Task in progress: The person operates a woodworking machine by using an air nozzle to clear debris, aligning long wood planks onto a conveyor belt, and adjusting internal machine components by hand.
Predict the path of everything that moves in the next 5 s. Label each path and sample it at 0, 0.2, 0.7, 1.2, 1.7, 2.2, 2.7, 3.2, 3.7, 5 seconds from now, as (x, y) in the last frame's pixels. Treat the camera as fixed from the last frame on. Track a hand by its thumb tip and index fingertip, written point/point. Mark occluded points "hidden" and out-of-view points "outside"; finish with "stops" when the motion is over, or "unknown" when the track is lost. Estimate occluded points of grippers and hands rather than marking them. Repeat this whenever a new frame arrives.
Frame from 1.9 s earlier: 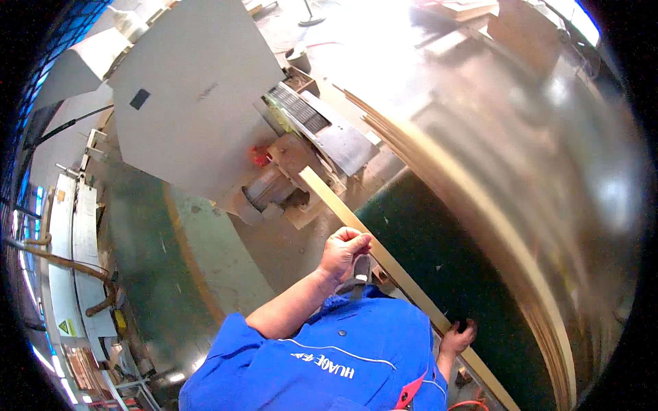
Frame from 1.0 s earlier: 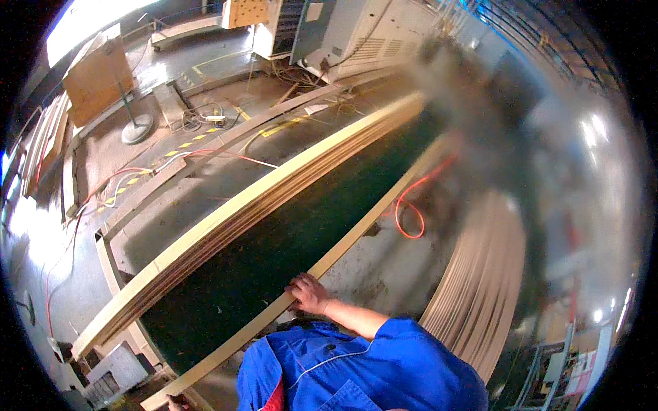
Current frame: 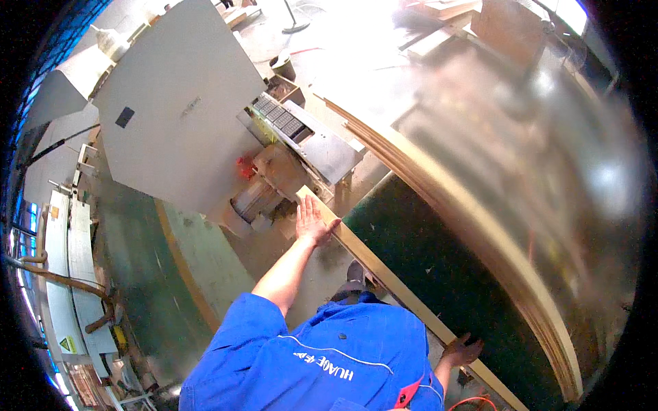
long pale wood plank: hidden hidden hidden hidden hidden hidden hidden hidden (267, 114) (280, 122)
left hand: (339, 220)/(311, 197) (340, 220)/(312, 196) (305, 197)/(296, 197) (299, 192)/(303, 195) (299, 193)/(301, 195) (297, 197)/(298, 195) (302, 192)/(303, 195) (300, 187)/(295, 193) (296, 176)/(295, 178) (287, 284)/(286, 285)
right hand: (470, 335)/(482, 340) (469, 336)/(482, 340) (468, 335)/(482, 340) (471, 337)/(484, 339) (472, 336)/(483, 339) (472, 336)/(483, 339) (472, 336)/(486, 339) (473, 336)/(485, 338) (473, 335)/(485, 337) (350, 185)/(349, 192)

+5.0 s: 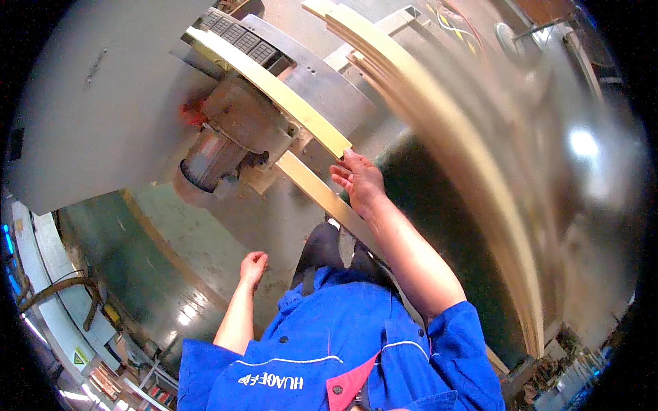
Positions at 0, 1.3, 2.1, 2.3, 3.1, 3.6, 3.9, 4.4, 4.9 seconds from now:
long pale wood plank: (231, 57) (342, 137) (410, 209) (426, 225) (429, 239) (445, 255) (441, 251) (424, 235) (416, 233)
left hand: (266, 257)/(264, 256) (361, 263)/(366, 251) (438, 271)/(453, 262) (441, 277)/(457, 267) (430, 255)/(429, 235) (431, 254)/(433, 236) (420, 257)/(439, 235) (395, 240)/(394, 207) unknown
right hand: (348, 151)/(343, 156) (429, 245)/(427, 246) (459, 281)/(450, 283) (465, 288)/(457, 288) (468, 302)/(465, 298) (469, 294)/(466, 290) (474, 306)/(473, 303) (485, 316)/(483, 312) (442, 278)/(460, 270)

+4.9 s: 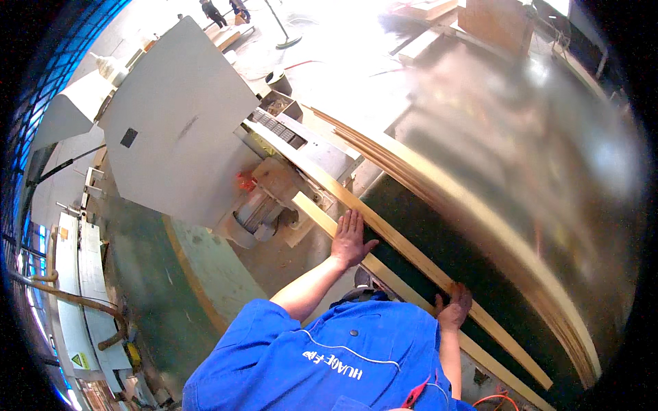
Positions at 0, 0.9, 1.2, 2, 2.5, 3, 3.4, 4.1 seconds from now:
long pale wood plank: (378, 225) (441, 278) (473, 303) (508, 367) (489, 359) (485, 357) (434, 320) (400, 291)
right hand: (442, 297)/(457, 284) (488, 336)/(501, 325) (517, 359)/(535, 347) (528, 390)/(532, 377) (517, 370)/(509, 368) (516, 371)/(511, 377) (505, 365)/(509, 377) (452, 321)/(454, 322)

